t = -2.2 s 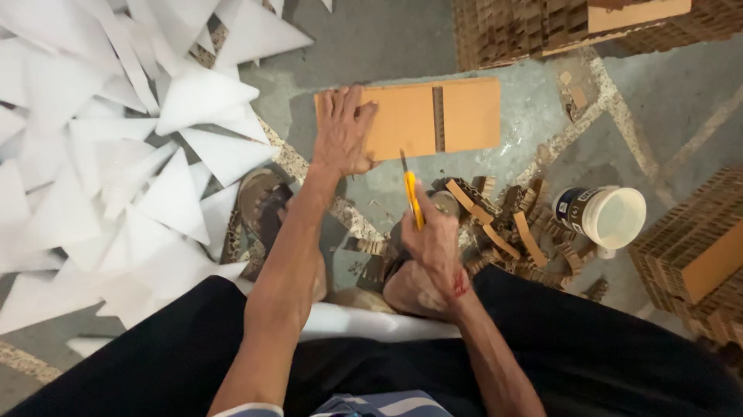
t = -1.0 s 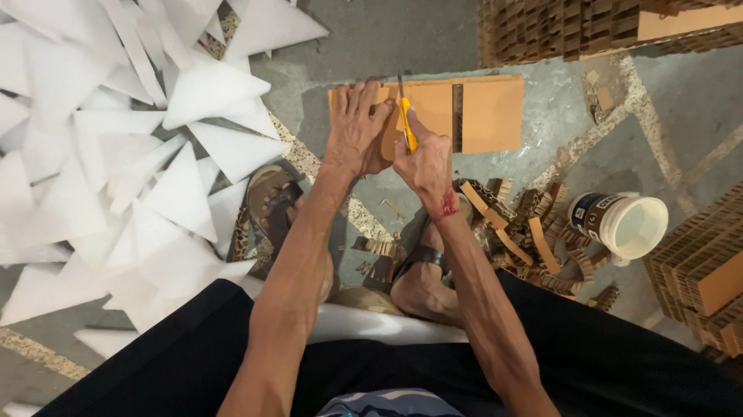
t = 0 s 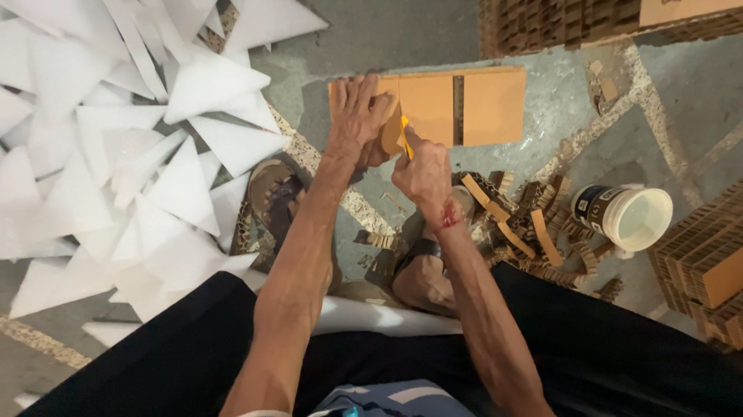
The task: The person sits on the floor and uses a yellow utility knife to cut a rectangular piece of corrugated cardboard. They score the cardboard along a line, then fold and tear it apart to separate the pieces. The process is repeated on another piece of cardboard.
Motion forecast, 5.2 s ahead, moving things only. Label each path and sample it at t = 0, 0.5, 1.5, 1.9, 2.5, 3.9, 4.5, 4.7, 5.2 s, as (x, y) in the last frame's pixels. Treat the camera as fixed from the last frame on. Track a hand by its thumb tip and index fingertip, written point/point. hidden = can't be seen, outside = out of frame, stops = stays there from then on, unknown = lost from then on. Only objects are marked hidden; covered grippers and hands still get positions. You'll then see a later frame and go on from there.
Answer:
yellow utility knife: (405, 133) (409, 174) (412, 256) stops
grooved honeycomb cardboard piece: (427, 109) (428, 107) (431, 149) (456, 190) (468, 209) (441, 204) (523, 255) (524, 253) (519, 207)
narrow cardboard strip: hidden hidden hidden hidden (500, 221) (512, 206) (495, 171) (492, 198) hidden
left hand: (381, 106)/(387, 90) (383, 166)/(389, 93) (408, 206)/(428, 121) (460, 198)/(449, 168) (500, 232)/(471, 214) (474, 254)/(473, 235) (524, 290)/(533, 260) (529, 298)/(526, 268) (514, 249)/(526, 199)
right hand: (407, 155)/(406, 125) (403, 193)/(408, 165) (483, 168)/(463, 170) (521, 200)/(500, 190) (523, 232)/(528, 204) (517, 198)/(512, 182) (480, 192)/(489, 180) (481, 200)/(502, 198) (504, 257)/(510, 212)

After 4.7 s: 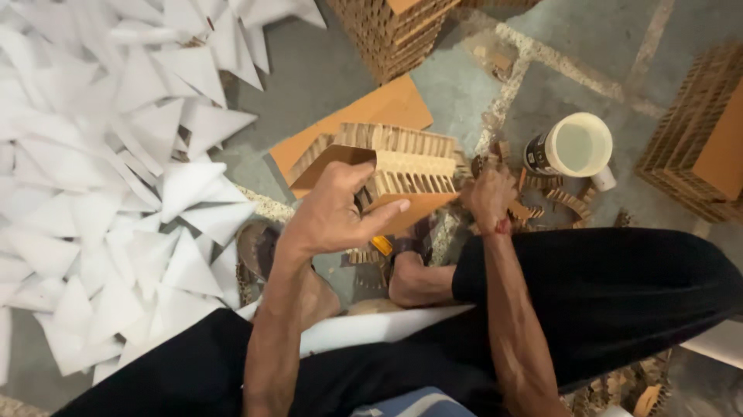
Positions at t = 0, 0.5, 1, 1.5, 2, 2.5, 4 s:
grooved honeycomb cardboard piece: (377, 171) (381, 146) (351, 101) (352, 116) (355, 122) (369, 131) (403, 135)
left hand: (404, 205)/(397, 185) (362, 172)/(367, 135) (333, 136)/(340, 142) (337, 135)/(347, 142) (323, 125)/(351, 130) (371, 159)/(375, 155) (341, 179)/(385, 114)
right hand: (456, 176)/(477, 166) (414, 194)/(408, 158) (434, 174)/(425, 166) (426, 178)/(418, 158) (431, 173)/(430, 149) (442, 165)/(440, 138) (456, 167)/(437, 156)

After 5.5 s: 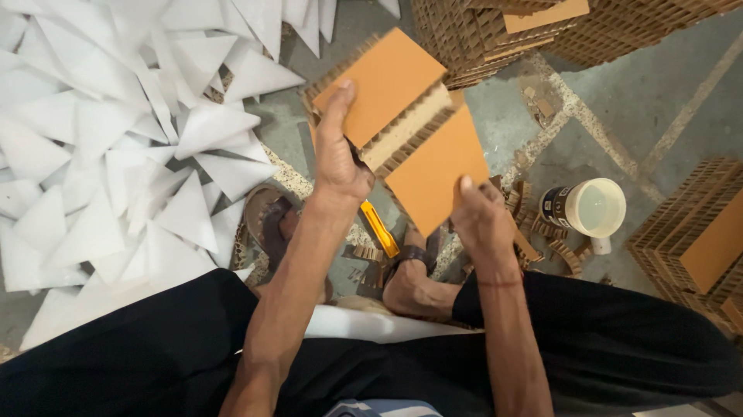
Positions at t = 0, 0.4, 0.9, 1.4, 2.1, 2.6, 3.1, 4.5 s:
yellow utility knife: (377, 227) (377, 227) (377, 227) (364, 219) (398, 142) (389, 153) (391, 190) (384, 174)
grooved honeycomb cardboard piece: (403, 130) (352, 111) (343, 144) (346, 153) (350, 154) (348, 153) (348, 152) (342, 157)
left hand: (343, 85)/(372, 75) (331, 141)/(348, 148) (369, 187)/(351, 112) (362, 184)/(351, 124) (357, 182)/(353, 125) (358, 186)/(352, 125) (364, 182)/(348, 127) (329, 178)/(343, 126)
right hand: (465, 182)/(456, 172) (438, 111)/(435, 101) (417, 138)/(428, 123) (352, 247)/(355, 231) (375, 171)/(380, 151) (374, 178)/(370, 159) (380, 216)/(376, 195) (375, 197)/(370, 173)

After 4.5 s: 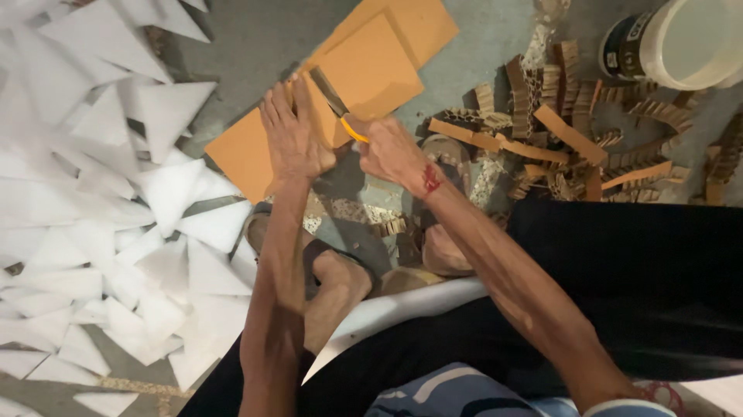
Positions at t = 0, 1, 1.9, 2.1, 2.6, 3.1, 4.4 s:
yellow utility knife: (352, 130) (354, 117) (357, 134) (364, 144) (382, 186) (388, 170) (388, 170)
grooved honeycomb cardboard piece: (316, 109) (306, 100) (306, 99) (306, 95) (295, 98) (303, 76) (285, 67)
left hand: (319, 137)/(290, 77) (339, 148)/(285, 69) (337, 139)/(282, 61) (341, 140)/(281, 60) (335, 147)/(259, 61) (271, 108)/(212, 123) (283, 94)/(241, 81)
right hand: (369, 145)/(348, 121) (367, 135)/(352, 105) (370, 144)/(350, 121) (376, 153)/(360, 129) (383, 183)/(389, 176) (375, 44)/outside (321, 74)/(325, 30)

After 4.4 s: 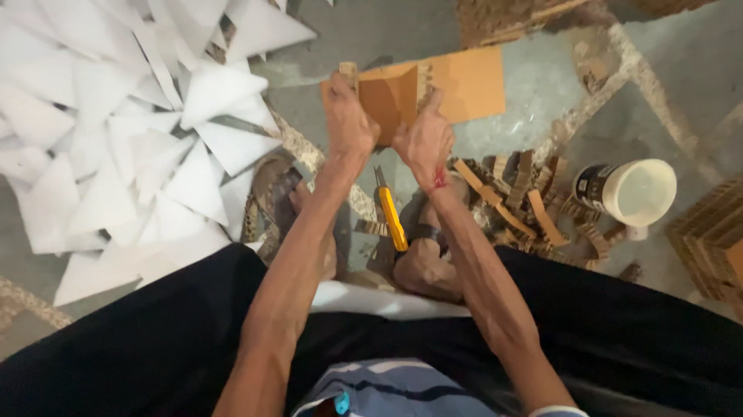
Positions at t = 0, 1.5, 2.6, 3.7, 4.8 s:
yellow utility knife: (390, 214) (390, 214) (436, 129) (392, 96) (403, 159)
plain honeycomb cardboard piece: (447, 87) (447, 87) (414, 96) (421, 102) (416, 105)
left hand: (367, 117)/(350, 87) (350, 56)/(316, 18) (373, 158)/(367, 82) (386, 156)/(362, 87) (383, 159)/(362, 87)
right hand: (404, 124)/(431, 101) outside (437, 133)/(433, 131) (399, 105)/(397, 88) (403, 166)/(403, 146)

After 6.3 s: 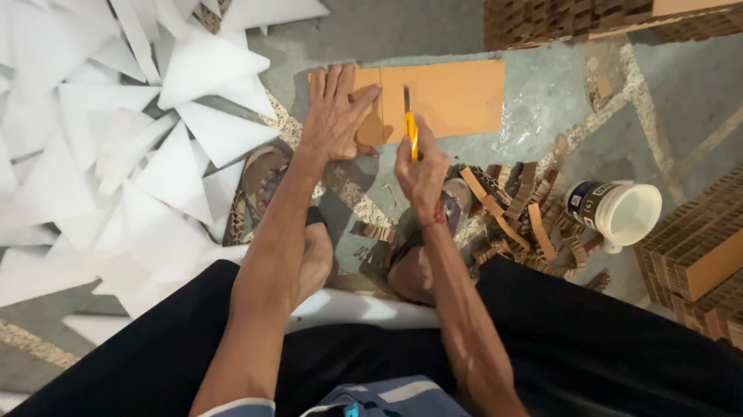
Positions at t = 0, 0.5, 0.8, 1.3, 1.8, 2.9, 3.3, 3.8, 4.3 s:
yellow utility knife: (411, 131) (394, 110) (391, 103) (400, 178) (404, 115) stops
right hand: (408, 136)/(419, 113) (393, 113)/(399, 89) (390, 109)/(393, 85) (412, 193)/(401, 173) (403, 119)/(409, 94) stops

